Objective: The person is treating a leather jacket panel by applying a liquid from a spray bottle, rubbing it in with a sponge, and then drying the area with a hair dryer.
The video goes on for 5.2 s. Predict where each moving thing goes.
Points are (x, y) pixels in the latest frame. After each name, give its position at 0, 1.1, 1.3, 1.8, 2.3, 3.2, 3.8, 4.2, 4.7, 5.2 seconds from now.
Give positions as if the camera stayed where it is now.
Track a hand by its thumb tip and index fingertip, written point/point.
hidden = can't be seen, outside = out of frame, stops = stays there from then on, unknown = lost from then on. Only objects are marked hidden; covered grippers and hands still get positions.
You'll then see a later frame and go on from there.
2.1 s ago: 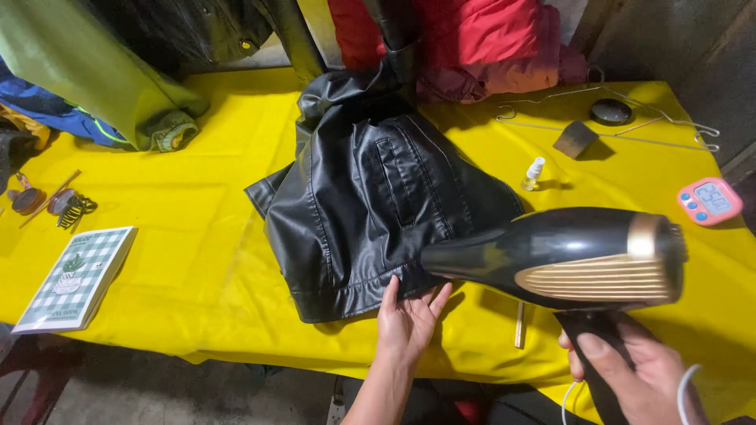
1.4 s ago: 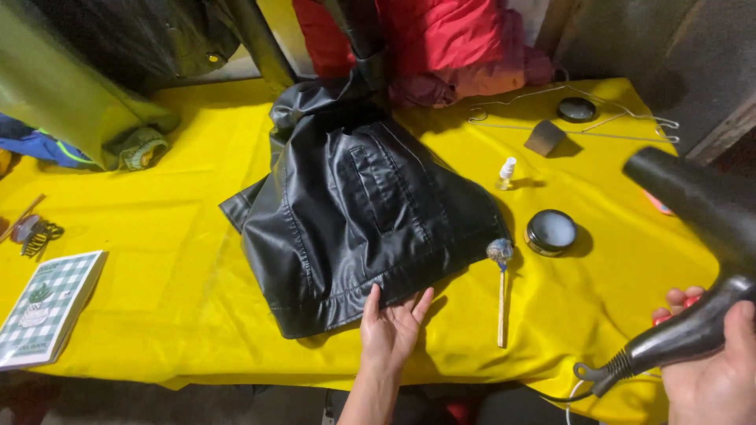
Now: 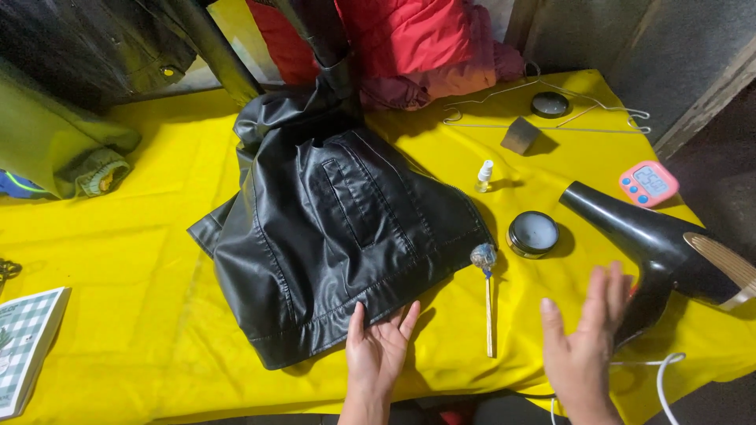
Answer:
sponge applicator on a wooden stick: (487, 287) (491, 239) (532, 210) (511, 222) (524, 232) (299, 313) (290, 311) (296, 326) (304, 326) (350, 293)
black leather jacket: (337, 230) (334, 224) (336, 225) (334, 226) (336, 220) (331, 220) (323, 221) (328, 221) stops
left hand: (356, 300)/(371, 282) (355, 300)/(373, 278) (355, 295)/(376, 279) (355, 295)/(379, 282) (349, 296)/(373, 280) (320, 316)/(345, 296) (314, 301)/(339, 297) (312, 312)/(339, 317) (328, 318)/(345, 313) (321, 316)/(350, 287)
right hand: (546, 307)/(599, 266) (506, 260)/(499, 236) (552, 232)/(552, 209) (539, 232)/(530, 220) (555, 243)/(547, 226) (345, 329)/(338, 298) (337, 322)/(322, 298) (337, 341)/(322, 318) (345, 334)/(327, 315) (390, 301)/(377, 285)

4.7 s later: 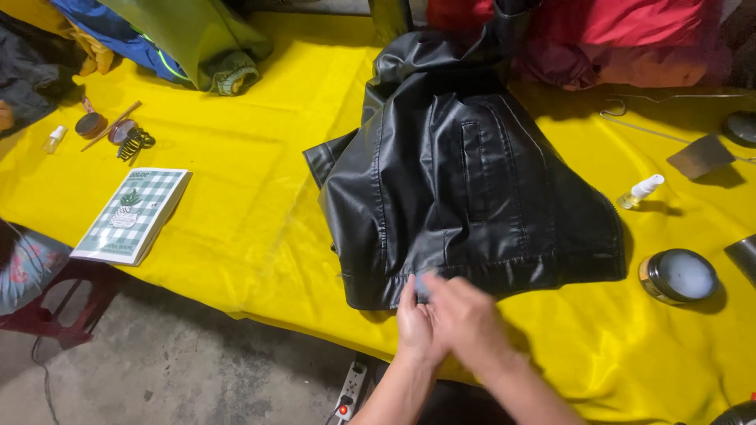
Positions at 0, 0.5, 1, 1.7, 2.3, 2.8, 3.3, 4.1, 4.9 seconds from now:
sponge applicator on a wooden stick: (424, 284) (483, 271) (564, 268) (631, 298) (626, 326) stops
small clear spray bottle with white nozzle: (640, 191) (640, 191) (640, 191) (640, 191) (640, 191) (642, 179) (539, 242) (526, 272) (503, 257)
left hand: (413, 278)/(434, 281) (412, 275)/(446, 257) (420, 272)/(442, 256) (461, 280)/(468, 267) (462, 280)/(464, 266) (464, 277)/(470, 265) (463, 279)/(476, 269) (457, 278)/(477, 266) (415, 275)/(463, 258)
right hand: (433, 301)/(423, 278) (488, 286)/(479, 265) (560, 286)/(555, 260) (611, 305)/(636, 280) (641, 275)/(661, 251) (623, 178)/(647, 181) (523, 253)/(523, 198) (525, 282)/(512, 233) (502, 273)/(494, 232)

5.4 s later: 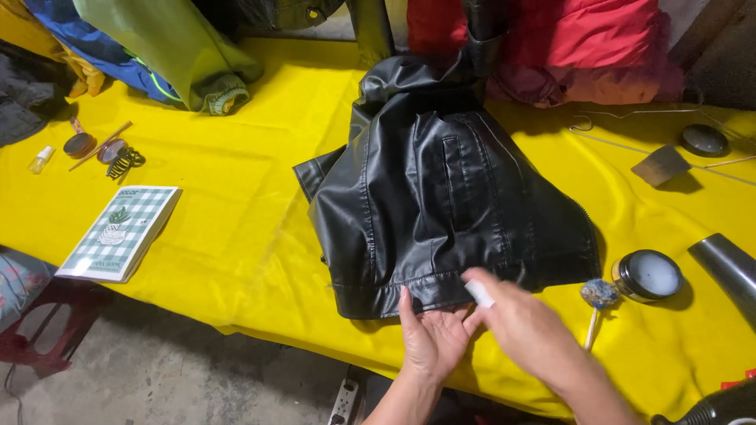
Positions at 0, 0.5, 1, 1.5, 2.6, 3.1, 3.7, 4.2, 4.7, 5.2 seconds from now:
sponge applicator on a wooden stick: (594, 321) (594, 321) (594, 321) (594, 321) (594, 321) (602, 304) (671, 274) (652, 282) (653, 280) (482, 244)
small clear spray bottle with white nozzle: (482, 295) (446, 308) (654, 189) (620, 198) (615, 204) stops
left hand: (403, 285)/(449, 265) (403, 288)/(454, 280) (401, 282)/(441, 266) (402, 280)/(441, 271) (407, 289)/(439, 266) (406, 286)/(438, 267) (402, 280)/(439, 268) (390, 296)/(426, 275) (388, 286)/(413, 276) (424, 269)/(434, 256)
right hand: (483, 310)/(466, 275) (454, 323)/(428, 291) (639, 191)/(652, 182) (602, 201)/(623, 186) (673, 362)/(723, 338) (576, 316)/(598, 282) (661, 287)/(674, 273) (656, 289)/(662, 273) (659, 286)/(665, 269) (496, 257)/(486, 237)

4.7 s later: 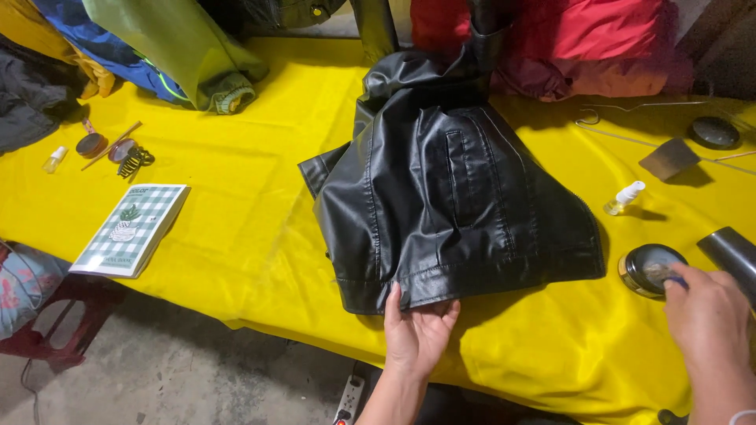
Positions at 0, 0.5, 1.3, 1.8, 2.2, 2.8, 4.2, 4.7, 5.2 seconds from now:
sponge applicator on a wooden stick: (665, 276) (492, 239) (446, 259) (449, 246) (501, 248) (499, 230) (539, 231) (628, 223) (566, 240)
left hand: (395, 282)/(419, 272) (431, 266)/(441, 253) (419, 273)/(445, 252) (430, 276)/(460, 257) (442, 271)/(468, 256) (448, 273)/(473, 257) (497, 259)/(521, 253) (540, 270)/(545, 259) (530, 244)/(532, 251)
right hand: (672, 283)/(678, 266) (503, 254)/(494, 233) (453, 276)/(444, 254) (457, 256)/(447, 242) (511, 263)/(500, 244) (511, 241)/(500, 226) (540, 237)/(536, 219) (626, 227)/(629, 215) (574, 249)/(569, 234)

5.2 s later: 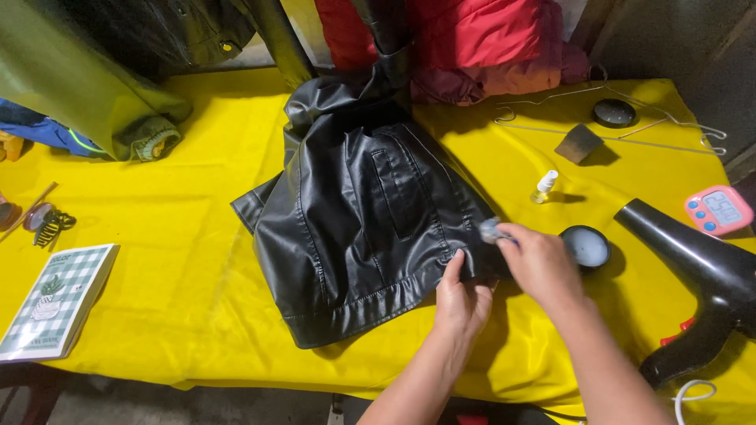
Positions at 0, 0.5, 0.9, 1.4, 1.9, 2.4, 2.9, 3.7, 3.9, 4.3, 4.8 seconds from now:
sponge applicator on a wooden stick: (496, 234) (515, 228) (457, 248) (459, 246) (426, 225) (418, 229) (414, 254) (375, 258) (389, 278) (428, 233) (498, 213)
left hand: (463, 244)/(468, 249) (455, 257)/(471, 249) (431, 255)/(457, 246) (444, 267)/(450, 256) (410, 279)/(431, 260) (424, 287)/(436, 267) (378, 279)/(405, 262) (372, 291)/(396, 264) (370, 292)/(394, 269) (393, 284)/(413, 264) (462, 265)/(459, 252)
right hand: (504, 241)/(498, 227) (523, 233)/(518, 221) (461, 256)/(454, 244) (456, 253)/(454, 244) (421, 231)/(423, 217) (417, 234)/(415, 223) (411, 262)/(412, 257) (375, 265)/(373, 257) (390, 275)/(387, 273) (431, 242)/(428, 234) (497, 221)/(502, 213)

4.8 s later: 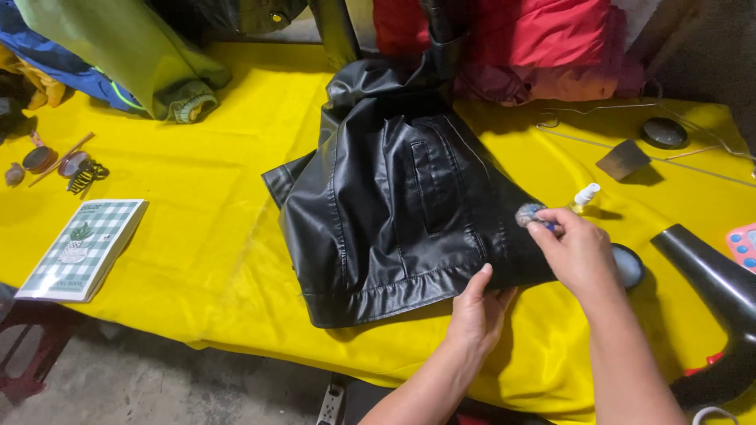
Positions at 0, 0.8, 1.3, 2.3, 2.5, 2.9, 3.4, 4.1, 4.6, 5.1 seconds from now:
sponge applicator on a wooden stick: (536, 220) (496, 220) (489, 212) (570, 249) (582, 241) (528, 211) (548, 234) (542, 236) (527, 229) (555, 235)
left hand: (491, 266)/(488, 253) (481, 269)/(498, 256) (482, 273)/(500, 261) (523, 277)/(529, 281) (523, 260)/(528, 254) (496, 249)/(504, 250) (492, 254)/(507, 248) (495, 261)/(515, 247) (495, 259)/(514, 244) (457, 277)/(466, 279)
right hand: (534, 227)/(539, 220) (493, 228)/(496, 221) (488, 220)/(489, 211) (560, 241)/(561, 237) (574, 239)/(577, 233) (527, 220)/(531, 210) (547, 242)/(550, 234) (541, 243)/(547, 241) (526, 236)/(532, 230) (554, 244)/(560, 234)

